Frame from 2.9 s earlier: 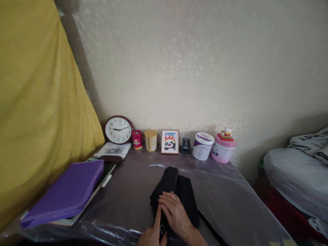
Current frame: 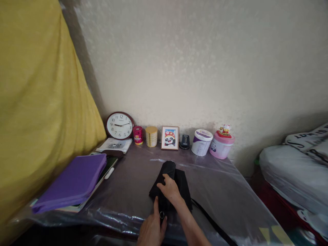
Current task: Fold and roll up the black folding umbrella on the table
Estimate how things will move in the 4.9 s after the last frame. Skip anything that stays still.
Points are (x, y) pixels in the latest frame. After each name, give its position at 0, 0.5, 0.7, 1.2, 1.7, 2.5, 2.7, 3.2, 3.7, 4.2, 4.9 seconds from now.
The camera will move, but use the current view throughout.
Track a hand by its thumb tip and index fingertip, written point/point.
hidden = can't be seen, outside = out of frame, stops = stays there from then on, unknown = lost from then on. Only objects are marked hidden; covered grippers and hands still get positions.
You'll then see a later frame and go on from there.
right hand: (160, 184)/(162, 175) (156, 189)/(153, 193) (158, 191)/(154, 192) (166, 169)/(162, 167) (188, 172)/(186, 173) (177, 178)/(177, 177) (171, 175)/(172, 171) (161, 180)/(161, 173) (158, 188)/(154, 186) (163, 176)/(159, 173) (175, 177)/(173, 174)

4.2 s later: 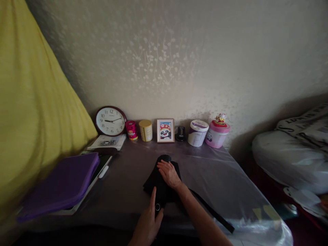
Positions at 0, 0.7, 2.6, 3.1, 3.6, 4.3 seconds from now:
black folding umbrella: (162, 182) (163, 182) (187, 186) (187, 187) (186, 192) (182, 194)
right hand: (160, 170)/(156, 167) (172, 169)/(170, 167) (198, 181)/(193, 172) (194, 182)/(191, 174) (191, 183)/(189, 175) (187, 182)/(187, 177)

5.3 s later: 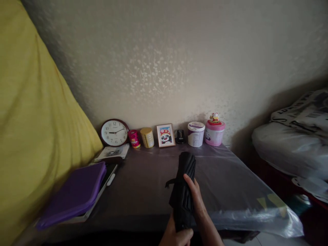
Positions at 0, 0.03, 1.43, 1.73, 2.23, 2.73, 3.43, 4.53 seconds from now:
black folding umbrella: (183, 189) (183, 190) (175, 184) stops
left hand: (191, 230)/(186, 211) (190, 230)/(183, 209) (164, 216)/(162, 188) (159, 217)/(165, 191) (158, 214)/(166, 191) (159, 219)/(165, 191) (161, 220)/(165, 191) (162, 217)/(166, 192)
right hand: (185, 175)/(182, 174) (184, 175)/(183, 174) (179, 182)/(178, 185) (176, 183)/(175, 188) (174, 181)/(173, 187) (174, 181)/(171, 183) (173, 180)/(169, 177) (184, 185)/(182, 187)

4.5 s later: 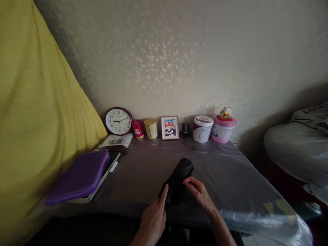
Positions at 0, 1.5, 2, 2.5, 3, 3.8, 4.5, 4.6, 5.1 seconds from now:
black folding umbrella: (176, 182) (173, 164) (182, 166) (198, 180) (179, 172) (182, 179) (187, 184) (188, 184) (188, 181)
left hand: (161, 209)/(166, 186) (161, 192)/(160, 189) (165, 192)/(163, 195) (172, 208)/(165, 219) (173, 197)/(169, 195) (172, 202)/(170, 185) (170, 206)/(170, 181) (168, 207)/(170, 183) (171, 209)/(177, 186)
right hand: (186, 182)/(184, 184) (208, 184)/(203, 181) (215, 181)/(209, 177) unknown

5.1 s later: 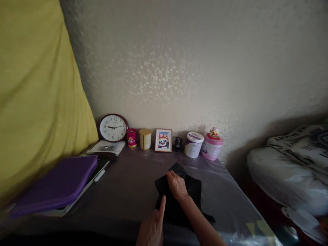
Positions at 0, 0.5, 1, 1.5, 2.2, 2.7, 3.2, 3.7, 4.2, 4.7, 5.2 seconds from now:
left hand: (156, 226)/(165, 200) (156, 233)/(169, 199) (157, 230)/(166, 199) (159, 226)/(163, 199) (166, 218)/(162, 196) (166, 219)/(162, 197) (167, 218)/(161, 198) (166, 218)/(162, 199) (168, 219)/(162, 202) (169, 217)/(162, 191) (167, 217)/(162, 198)
right hand: (169, 176)/(166, 177) (169, 180)/(165, 174) (167, 190)/(163, 188) (172, 174)/(171, 176) (201, 182)/(200, 181) (198, 199)/(199, 196) (183, 196)/(186, 185) (166, 193)/(167, 181) (164, 197)/(160, 189) (167, 198)/(162, 188) (171, 197)/(164, 196)

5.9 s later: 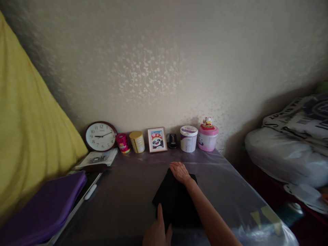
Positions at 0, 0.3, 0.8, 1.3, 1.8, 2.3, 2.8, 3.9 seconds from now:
left hand: (167, 223)/(158, 205) (168, 222)/(159, 204) (168, 221)/(159, 205) (168, 222)/(159, 205) (167, 222)/(159, 206) (166, 227)/(158, 200) (166, 232)/(163, 203) (165, 227)/(158, 201)
right hand: (171, 167)/(169, 168) (194, 171)/(193, 169) (196, 183)/(195, 185) (186, 180)/(185, 179) (167, 178)/(170, 171) (165, 179)/(169, 173) (158, 192)/(156, 193) (167, 178)/(165, 174)

